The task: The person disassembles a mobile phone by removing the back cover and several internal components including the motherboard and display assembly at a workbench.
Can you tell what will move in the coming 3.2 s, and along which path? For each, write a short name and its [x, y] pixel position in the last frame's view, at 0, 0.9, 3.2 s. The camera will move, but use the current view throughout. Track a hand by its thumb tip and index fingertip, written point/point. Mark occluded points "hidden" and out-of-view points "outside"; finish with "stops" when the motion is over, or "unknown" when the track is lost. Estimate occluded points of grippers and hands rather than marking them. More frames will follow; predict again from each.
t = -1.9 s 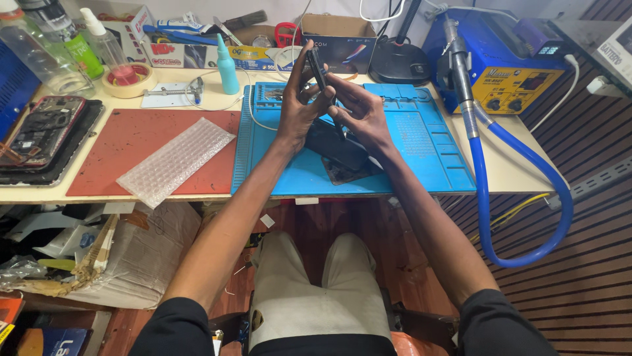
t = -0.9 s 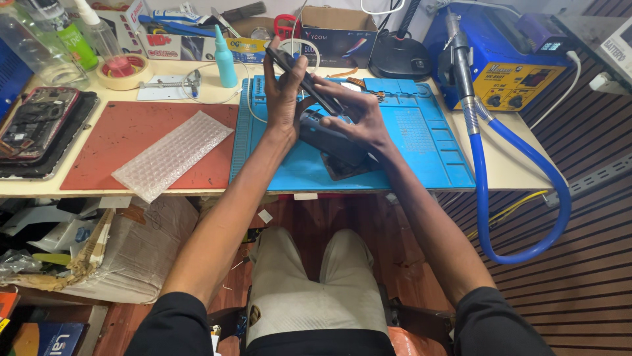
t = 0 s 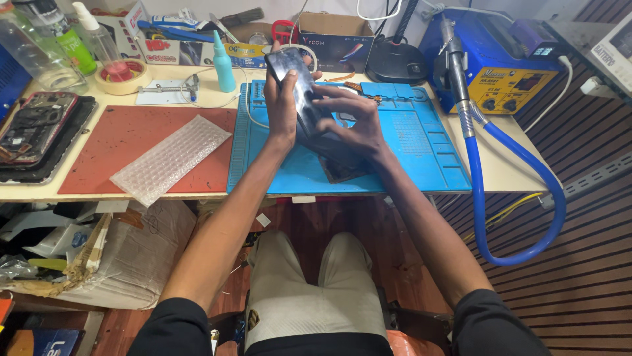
black phone body with metal midframe: [296, 91] [327, 125] hidden
left hand: [292, 73]/[278, 43] [279, 52]/[276, 40] unknown
right hand: [317, 127]/[315, 102] [335, 120]/[337, 103] unknown

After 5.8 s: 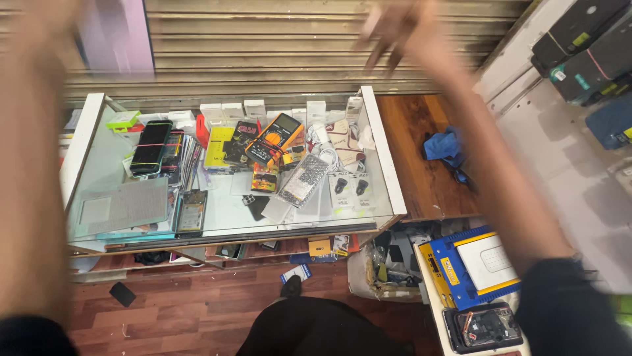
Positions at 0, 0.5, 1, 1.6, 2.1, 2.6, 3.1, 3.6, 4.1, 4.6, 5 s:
dark smartphone with round marking: [117, 38] [150, 211] [157, 226] hidden hidden hidden hidden hidden hidden hidden hidden
small clear plastic sheet: [278, 210] [283, 204] [302, 197] hidden hidden hidden hidden hidden hidden hidden hidden
left hand: [144, 56]/[147, 58] [157, 204]/[136, 208] [275, 182]/[272, 180] [446, 218]/[444, 218] outside outside outside outside outside outside outside
right hand: [388, 37]/[358, 64] [280, 191]/[283, 190] [296, 182]/[301, 191] [448, 217]/[441, 226] outside outside outside outside outside outside outside

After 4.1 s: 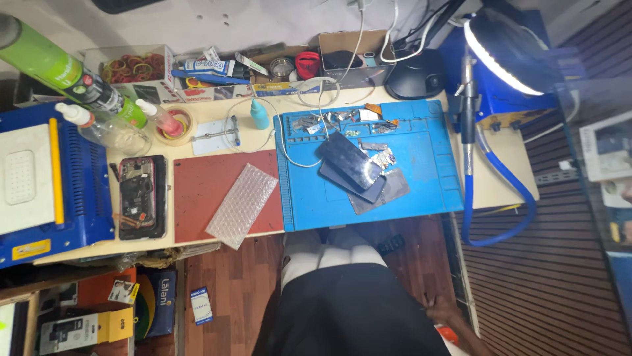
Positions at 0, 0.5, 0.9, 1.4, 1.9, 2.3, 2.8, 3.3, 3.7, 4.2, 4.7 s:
left hand: [239, 275]/[237, 293] [313, 157]/[302, 165] [326, 136]/[331, 128] [327, 145]/[331, 139] [322, 143]/[325, 138] [328, 143]/[326, 143] [326, 148]/[328, 133] [324, 144]/[321, 133] stops
right hand: [411, 307]/[425, 310] [375, 187]/[371, 176] [338, 144]/[336, 138] [339, 150]/[336, 145] [338, 164]/[340, 149] [337, 177]/[336, 149] [337, 173]/[333, 144] [337, 170]/[331, 143] [338, 167]/[332, 142] [338, 168]/[334, 144] [345, 164]/[339, 137]

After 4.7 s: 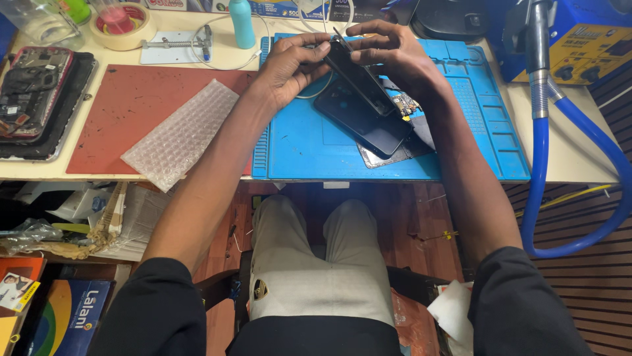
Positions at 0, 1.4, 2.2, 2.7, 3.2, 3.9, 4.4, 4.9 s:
black phone body with metal midframe: [357, 79] [329, 97] [320, 93] [319, 54] [324, 47] [323, 52] [323, 50] [327, 53]
black phone display panel: [367, 65] [402, 89] [397, 87] [372, 78] stops
left hand: [324, 48]/[328, 39] [318, 67]/[316, 62] [314, 76]/[319, 61] [301, 23]/[315, 26] [301, 21]/[315, 22] [300, 21]/[315, 23] [302, 19]/[314, 22] [305, 20]/[319, 26]
right hand: [359, 64]/[351, 33] [380, 75]/[364, 52] [362, 75]/[363, 63] outside outside outside outside outside

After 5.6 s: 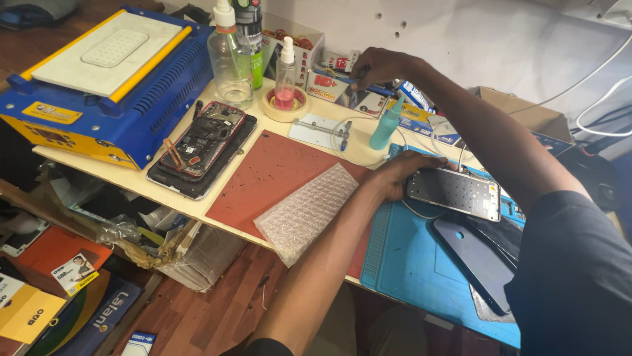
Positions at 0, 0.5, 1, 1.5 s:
blue-handled hand tool: [344, 76] [338, 65] [331, 64] [329, 71]
right hand: [355, 89]/[353, 81] [345, 78]/[346, 66] [342, 78]/[347, 74] [344, 86]/[350, 81]

